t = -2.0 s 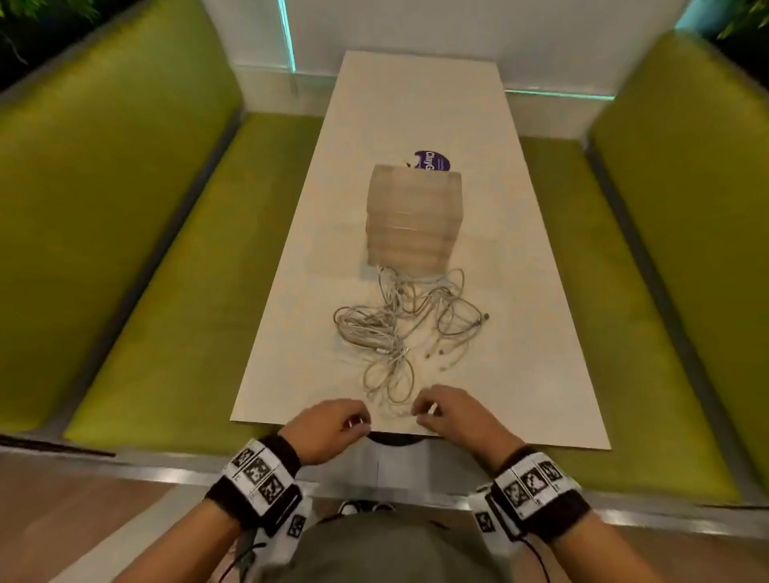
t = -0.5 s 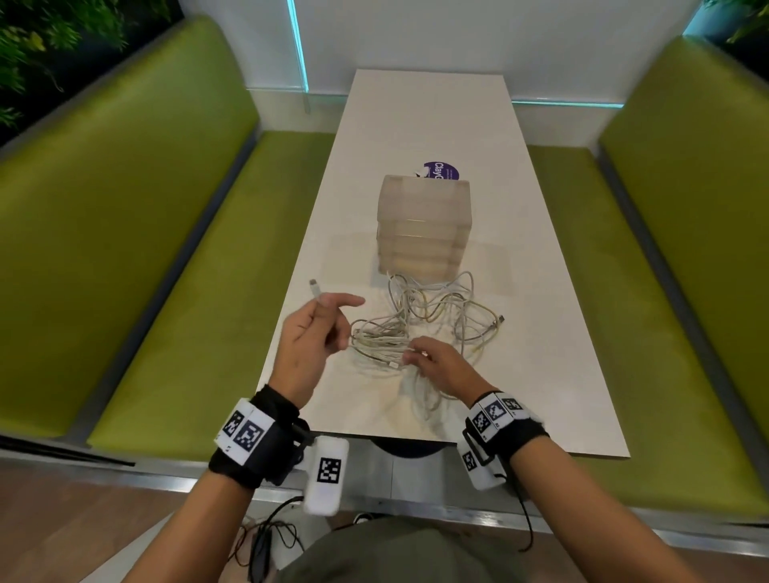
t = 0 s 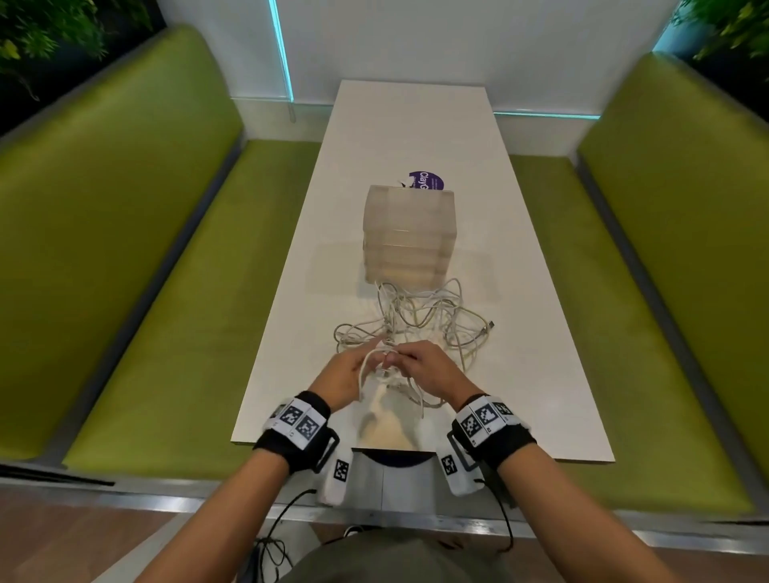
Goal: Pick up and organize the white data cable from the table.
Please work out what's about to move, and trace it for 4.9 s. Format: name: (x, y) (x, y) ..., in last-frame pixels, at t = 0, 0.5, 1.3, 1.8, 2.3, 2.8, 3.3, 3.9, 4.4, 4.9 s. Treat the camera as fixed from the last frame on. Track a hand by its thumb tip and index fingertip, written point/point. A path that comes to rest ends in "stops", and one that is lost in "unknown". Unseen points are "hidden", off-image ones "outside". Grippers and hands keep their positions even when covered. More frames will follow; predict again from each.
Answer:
white data cable: (373, 358) (348, 349) (359, 348) (399, 353) (340, 332) (384, 335) (321, 331) (266, 310) (330, 351) (355, 385)
tangle of thin white cables: (427, 325) (428, 330) (441, 348) (444, 344) (436, 349) (446, 335) (421, 340) (420, 341) (445, 342) (445, 342)
left hand: (379, 356)/(386, 336) (367, 315)/(375, 333) (385, 327)/(387, 346) (405, 339)/(413, 345) (382, 306)/(386, 320) (417, 330)/(416, 341) (351, 306)/(344, 331) (302, 294)/(295, 318) (364, 338)/(350, 363) (391, 375)/(380, 389)
right hand: (388, 356)/(386, 371) (394, 357)/(392, 359) (402, 336)/(399, 339) (398, 351)/(387, 355) (420, 329)/(411, 327) (398, 330)/(389, 338) (415, 316)/(414, 313) (445, 310)/(435, 303) (425, 343)/(413, 332) (383, 385)/(370, 335)

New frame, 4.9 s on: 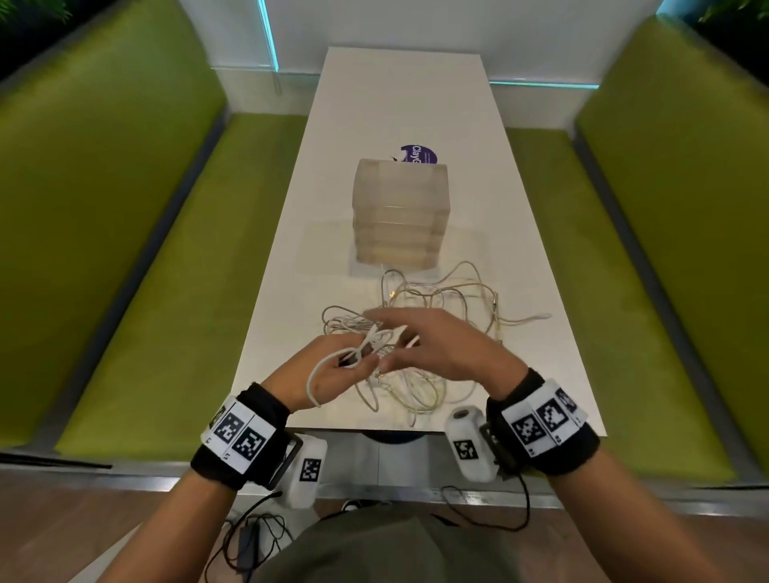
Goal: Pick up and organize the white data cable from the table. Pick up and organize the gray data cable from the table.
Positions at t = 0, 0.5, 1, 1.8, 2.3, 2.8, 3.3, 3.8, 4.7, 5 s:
white data cable: (346, 367) (339, 371) (378, 366) (443, 406) (382, 430) (361, 417) (324, 361) (350, 397) (346, 410) (349, 410)
white data cable: hidden hidden hidden hidden hidden hidden hidden (410, 327) (410, 327) (440, 331)
tangle of thin white cables: (439, 319) (439, 319) (439, 319) (439, 319) (439, 319) (439, 319) (432, 303) (431, 295) (438, 290) (441, 288)
left hand: (382, 356)/(371, 371) (328, 365)/(339, 305) (332, 332)/(341, 323) (369, 347)/(386, 344) (336, 311)/(356, 323) (295, 284)/(323, 290) (188, 276)/(227, 278) (304, 303)/(324, 313) (334, 323)/(344, 335) (339, 320)/(354, 330)
right hand: (374, 366)/(360, 315) (401, 390)/(402, 400) (413, 412)/(412, 424) (469, 327)/(451, 334) (432, 450)/(425, 455) (430, 440)/(412, 402) (416, 359)/(418, 348) (437, 334)/(423, 324) (455, 302)/(463, 310) (450, 326)/(456, 319)

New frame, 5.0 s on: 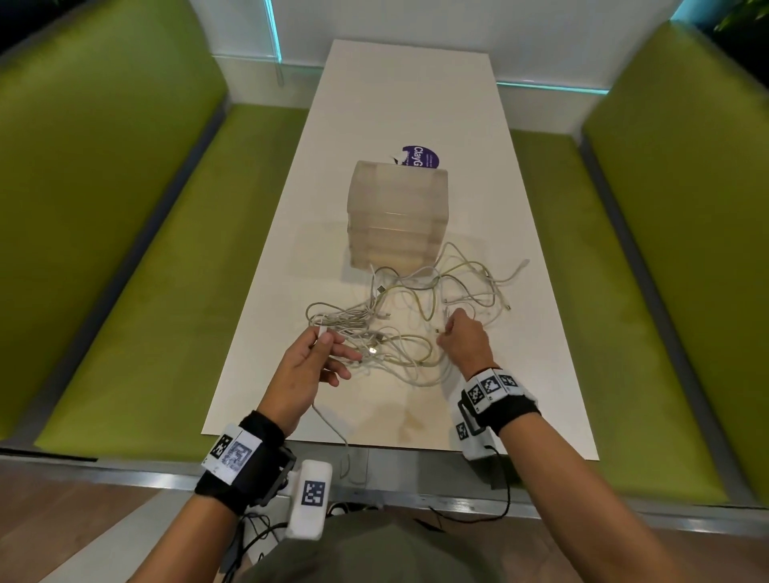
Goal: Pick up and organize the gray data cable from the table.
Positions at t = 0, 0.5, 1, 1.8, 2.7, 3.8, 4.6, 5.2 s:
white data cable: (332, 429) (335, 424) (358, 408) (348, 401) (356, 420) (345, 391) (353, 400) (348, 407)
white data cable: (427, 361) (427, 366) (373, 345) (327, 333) (334, 337) (310, 257) (346, 269) (320, 272)
left hand: (326, 332)/(342, 344) (340, 327)/(359, 341) (356, 306)/(386, 313) (256, 261)/(284, 280) (364, 317)/(372, 319) (347, 280)/(355, 295) (368, 304)/(365, 321) (350, 300)/(343, 320)
right hand: (443, 338)/(450, 331) (429, 319)/(431, 310) (371, 339)/(366, 350) (391, 315)/(390, 334) (360, 303)/(358, 320) (360, 317)/(360, 323) (365, 304)/(362, 305) (363, 306)/(360, 309)

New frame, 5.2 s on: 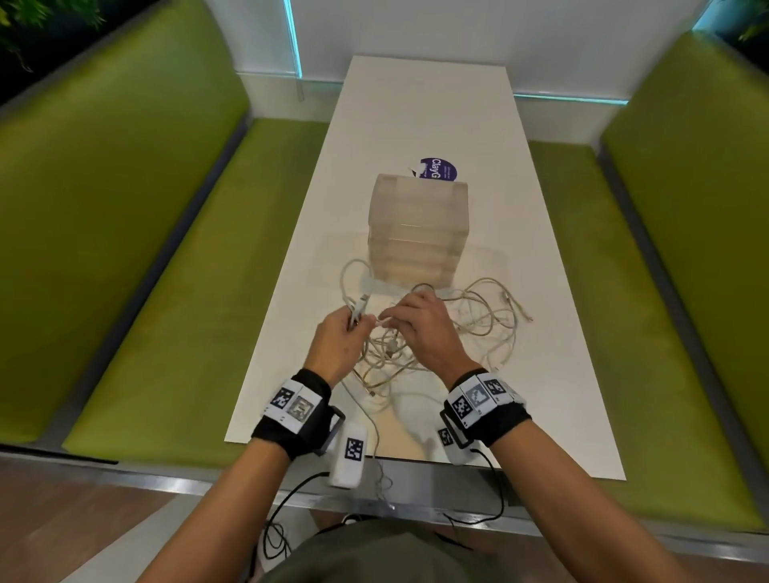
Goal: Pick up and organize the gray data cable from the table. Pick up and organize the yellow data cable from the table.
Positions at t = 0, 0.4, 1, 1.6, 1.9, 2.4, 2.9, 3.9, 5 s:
white data cable: (369, 418) (364, 418) (351, 405) (343, 436) (339, 443) (337, 437) (344, 444) (345, 440) (347, 420)
white data cable: (357, 288) (379, 290) (331, 280) (377, 357) (387, 427) (359, 416) (363, 430) (366, 443) (351, 427)
tangle of thin white cables: (451, 327) (452, 327) (440, 335) (435, 355) stops
left hand: (372, 311)/(364, 331) (375, 308)/(371, 321) (323, 292)/(327, 307) (370, 356)/(366, 367) (385, 405)/(396, 409) (330, 330)/(342, 332) (342, 328)/(356, 343) (330, 331)/(342, 349) (357, 325)/(380, 327)
right hand: (384, 317)/(380, 320) (392, 318)/(390, 322) (417, 307)/(411, 309) (402, 359)/(382, 294) (383, 391)/(365, 382) (394, 417)/(397, 424) (387, 478)/(364, 413) (365, 399)/(368, 394) (371, 323)/(369, 314)

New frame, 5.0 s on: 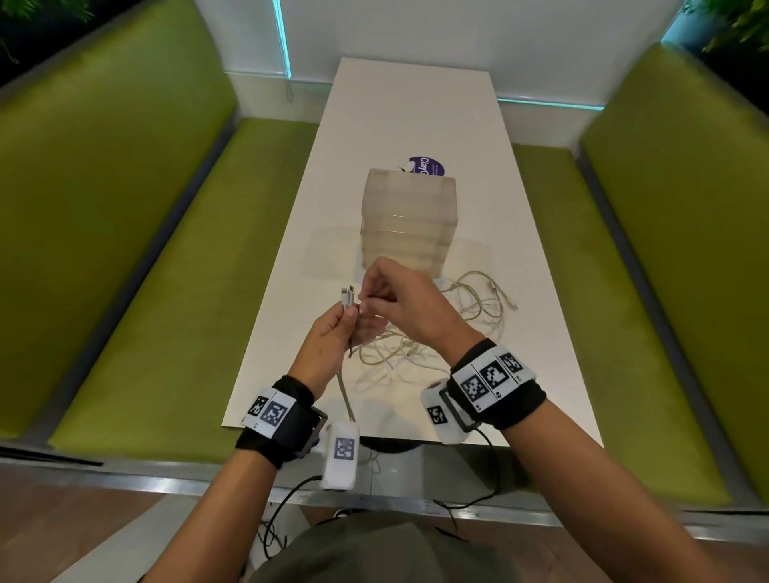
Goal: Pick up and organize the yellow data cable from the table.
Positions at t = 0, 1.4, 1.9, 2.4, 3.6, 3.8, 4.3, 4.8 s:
white data cable: (345, 397) (337, 397) (320, 390) (328, 400) (344, 405) (343, 407) (330, 396) (329, 393)
white data cable: (348, 403) (347, 399) (329, 399) (346, 403) (356, 404) (354, 405) (339, 398) (343, 398)
gray data cable: (367, 322) (341, 306) (334, 325) (355, 336) (372, 307) (371, 310) (328, 291) (362, 318)
tangle of thin white cables: (445, 325) (436, 324) (428, 326) (434, 330) (420, 343) (421, 342) (415, 338) (443, 336)
left hand: (353, 307)/(375, 309) (324, 287)/(327, 302) (319, 287)/(322, 304) (367, 314)/(367, 326) (372, 310)/(374, 307) (371, 312)/(371, 315) (305, 277)/(308, 292) (351, 301)/(352, 311)
right hand: (368, 304)/(366, 294) (360, 328)/(364, 333) (367, 306)/(359, 316) (370, 306)/(369, 319) (375, 309)/(368, 286) (373, 309)/(367, 275) (411, 293)/(409, 301) (369, 305)/(351, 279)

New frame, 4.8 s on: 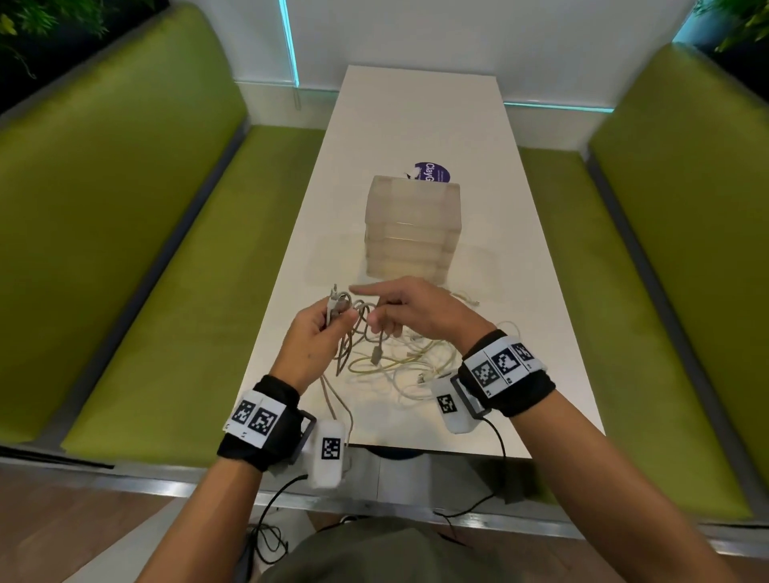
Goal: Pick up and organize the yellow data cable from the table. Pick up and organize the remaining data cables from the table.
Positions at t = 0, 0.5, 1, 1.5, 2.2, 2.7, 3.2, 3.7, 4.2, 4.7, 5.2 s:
white data cable: (329, 403) (334, 422) (338, 430) (338, 421) (345, 415) (350, 418) (363, 402) (370, 403) (358, 379) (349, 387) (352, 386)
white data cable: (344, 408) (346, 422) (348, 430) (348, 418) (354, 413) (360, 414) (373, 404) (379, 405) (364, 379) (354, 394) (357, 396)
gray data cable: (358, 331) (356, 382) (369, 410) (381, 407) (382, 404) (373, 412) (386, 406) (394, 410) (376, 377) stops
yellow data cable: (406, 357) (406, 357) (406, 357) (406, 357) (406, 357) (418, 348) (411, 355) (403, 358) (392, 327) (391, 324) (380, 302)
tangle of thin white cables: (427, 355) (427, 355) (427, 355) (427, 355) (427, 355) (427, 355) (444, 358) (442, 352) (433, 346) (434, 338) (432, 329)
left hand: (352, 310)/(353, 320) (356, 330)/(353, 325) (346, 336)/(348, 343) (334, 315)/(340, 330) (350, 316)/(357, 325) (351, 322)/(355, 329) (372, 315)/(383, 316) (379, 316)/(393, 312) (335, 280)/(346, 284) (330, 291)/(344, 297) (340, 287)/(349, 300)
right hand: (370, 314)/(352, 288) (368, 370)/(368, 373) (386, 402)/(388, 401) (410, 463)/(400, 446) (386, 422)/(371, 388) (461, 367)/(448, 359) (404, 330)/(405, 329) (381, 332)/(384, 334) (399, 317)/(397, 322) (386, 301)/(377, 298) (380, 303)/(376, 302)

